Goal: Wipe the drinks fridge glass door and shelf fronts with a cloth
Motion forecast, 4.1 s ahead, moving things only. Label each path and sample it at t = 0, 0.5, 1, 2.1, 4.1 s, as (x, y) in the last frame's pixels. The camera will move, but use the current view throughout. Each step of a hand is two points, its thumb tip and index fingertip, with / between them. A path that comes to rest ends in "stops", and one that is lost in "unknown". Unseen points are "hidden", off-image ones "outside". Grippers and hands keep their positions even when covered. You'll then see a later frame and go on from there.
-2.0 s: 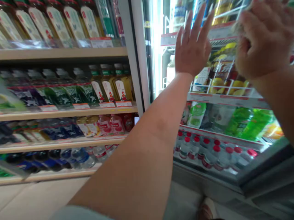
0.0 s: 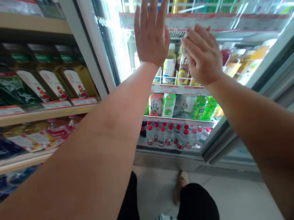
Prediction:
crumpled beige cleaning cloth: (187, 46) hidden hidden outside hidden
left hand: (167, 29)/outside (159, 32)/outside (157, 31)/outside (157, 34)/outside (159, 32)/outside

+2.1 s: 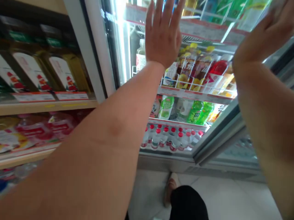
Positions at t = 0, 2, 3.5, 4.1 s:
crumpled beige cleaning cloth: (277, 10) hidden (185, 29) (197, 42)
left hand: (167, 34)/outside (170, 33)/outside (190, 37)/(193, 6) (194, 59)/(211, 51)
right hand: (272, 12)/outside outside (215, 60)/(225, 34) (218, 63)/(223, 38)

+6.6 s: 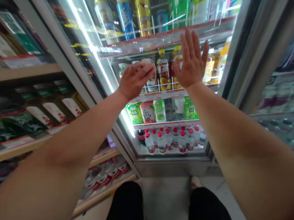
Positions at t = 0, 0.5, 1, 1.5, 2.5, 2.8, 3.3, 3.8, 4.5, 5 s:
crumpled beige cleaning cloth: (147, 68) (104, 72) (116, 58) (132, 39) outside (138, 28) (137, 28) (130, 23) (107, 13) (116, 22)
left hand: (145, 75)/(154, 68) (107, 78)/(107, 65) unknown
right hand: (177, 62)/(175, 35) (176, 58)/(179, 37) (159, 12)/outside (160, 14)/outside (161, 15)/outside (161, 16)/outside (163, 17)/outside (164, 18)/outside (168, 21)/outside (169, 21)/outside

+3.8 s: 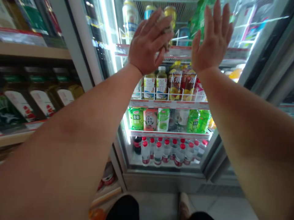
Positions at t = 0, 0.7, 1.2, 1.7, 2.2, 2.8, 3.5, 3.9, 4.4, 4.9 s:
crumpled beige cleaning cloth: (164, 29) (143, 15) (150, 26) (145, 21) (133, 20) (130, 17) (147, 23) (128, 19) (135, 22) (161, 34)
left hand: (161, 50)/(171, 34) (147, 31)/(145, 6) (150, 38)/(147, 5) (147, 38)/(143, 10) (133, 24)/(122, 2) (130, 30)/(111, 10) (148, 43)/(153, 17) (131, 32)/(126, 6) (142, 39)/(139, 13) (161, 52)/(168, 36)
right hand: (198, 34)/(207, 7) (200, 37)/(207, 9) (200, 38)/(208, 9) (200, 40)/(208, 9) (201, 37)/(207, 8) stops

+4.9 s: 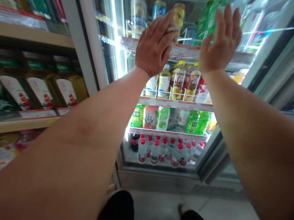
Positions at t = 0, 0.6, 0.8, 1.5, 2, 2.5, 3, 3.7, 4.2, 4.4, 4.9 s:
crumpled beige cleaning cloth: (170, 31) (173, 40) (154, 23) (135, 13) (169, 39) (173, 39) (172, 43) (167, 26) (196, 36) (192, 40) (186, 44)
left hand: (168, 49)/(176, 33) (169, 60)/(182, 42) (155, 43)/(158, 16) (138, 33)/(138, 7) (163, 55)/(176, 36) (165, 58)/(180, 43) (166, 57)/(179, 42) (168, 49)/(181, 36) (196, 34)/(213, 3) (166, 51)/(176, 21) (156, 49)/(157, 20)
right hand: (209, 38)/(217, 12) (209, 39)/(217, 11) (210, 39)/(217, 11) (209, 40)/(218, 11) (209, 39)/(217, 11) (211, 40)/(217, 11) (211, 39)/(216, 12) (209, 39)/(214, 14) (194, 47)/(192, 23) (196, 46)/(194, 29) (191, 51)/(185, 36)

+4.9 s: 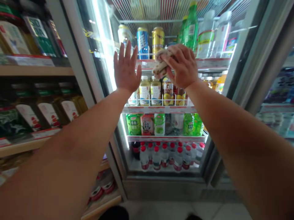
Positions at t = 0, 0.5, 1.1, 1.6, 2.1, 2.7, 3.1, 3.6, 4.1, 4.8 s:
crumpled beige cleaning cloth: (164, 61) (164, 60) (177, 48) (179, 49) (168, 61) (174, 53) (180, 50) (176, 54) (163, 67) (182, 53)
right hand: (168, 67)/(162, 55) (169, 66)/(165, 53) (180, 55)/(181, 39) (180, 59)/(181, 45) (173, 66)/(172, 56) (179, 61)/(176, 47) (182, 58)/(180, 44) (182, 60)/(180, 43) (170, 70)/(161, 59) (181, 61)/(177, 48)

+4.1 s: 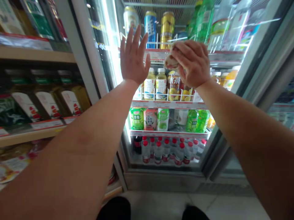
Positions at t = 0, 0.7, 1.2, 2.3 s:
crumpled beige cleaning cloth: (175, 56) (197, 41) (174, 60) (185, 51)
right hand: (182, 61)/(173, 47) (196, 50)/(193, 35) (181, 66)/(173, 54) (185, 61)/(179, 49)

